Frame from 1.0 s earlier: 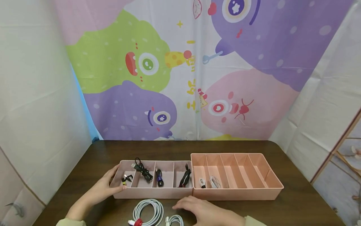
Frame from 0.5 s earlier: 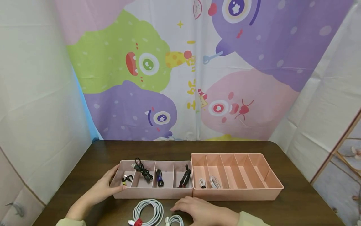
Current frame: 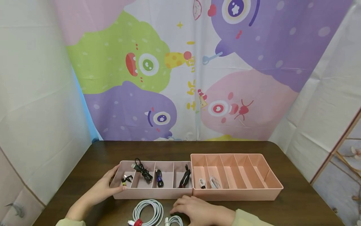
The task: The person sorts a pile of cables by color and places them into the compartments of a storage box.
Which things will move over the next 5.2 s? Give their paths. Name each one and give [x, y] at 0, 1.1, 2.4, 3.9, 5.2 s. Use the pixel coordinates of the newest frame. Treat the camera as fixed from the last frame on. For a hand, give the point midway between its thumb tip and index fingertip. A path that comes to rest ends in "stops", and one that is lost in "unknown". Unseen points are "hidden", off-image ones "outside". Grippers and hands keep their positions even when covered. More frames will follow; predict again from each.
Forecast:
small coiled white cable: [174, 222] [176, 223] [173, 220] [185, 220] [197, 207]
right hand: [173, 216] [177, 220] [176, 212] [185, 211] [195, 195]

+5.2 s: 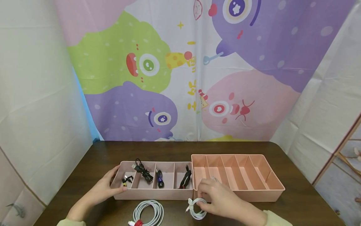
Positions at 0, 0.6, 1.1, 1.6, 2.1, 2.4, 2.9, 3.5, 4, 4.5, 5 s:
small coiled white cable: [197, 208] [203, 197] [207, 191] [212, 185] [219, 179] [224, 174] [229, 167] [233, 163] [236, 163] [238, 165] [238, 167]
right hand: [196, 196] [203, 187] [206, 181] [212, 176] [220, 170] [225, 166] [230, 160] [234, 157] [237, 157] [238, 159] [238, 162]

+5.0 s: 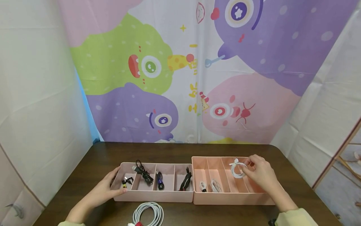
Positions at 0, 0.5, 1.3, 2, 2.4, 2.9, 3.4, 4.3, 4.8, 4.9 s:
small coiled white cable: [239, 169] [238, 169] [233, 173] [232, 177] [232, 178] stops
right hand: [239, 164] [238, 163] [231, 167] [228, 170] [227, 170] [230, 167] [231, 165] [226, 163] [219, 163] [217, 164]

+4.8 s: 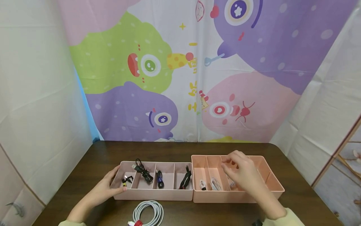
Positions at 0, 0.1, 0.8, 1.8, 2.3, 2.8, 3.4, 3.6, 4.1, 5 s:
right hand: [219, 162] [216, 163] [202, 171] [186, 184] [177, 192] [169, 201] [164, 208] [163, 210] [161, 214] [153, 219]

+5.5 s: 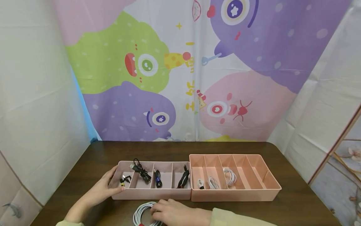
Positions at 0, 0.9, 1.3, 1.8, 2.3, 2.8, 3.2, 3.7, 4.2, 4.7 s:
coiled white cable with red strap: [148, 216] [160, 220] [164, 218] [168, 218] [172, 218] [175, 220] [176, 219] [177, 218] [179, 217] [184, 213]
right hand: [154, 219] [166, 219] [170, 220] [173, 219] [177, 219] [180, 219] [178, 220] [178, 215] [180, 209] [184, 204]

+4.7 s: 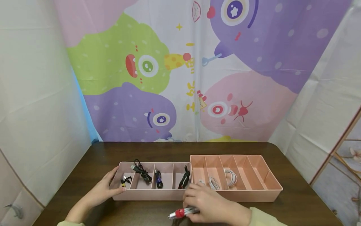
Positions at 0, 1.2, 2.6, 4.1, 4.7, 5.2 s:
coiled white cable with red strap: [185, 213] [193, 201] [209, 180] [228, 159] [235, 155] [242, 154]
right hand: [185, 205] [194, 191] [211, 169] [231, 149] [239, 146] [245, 146]

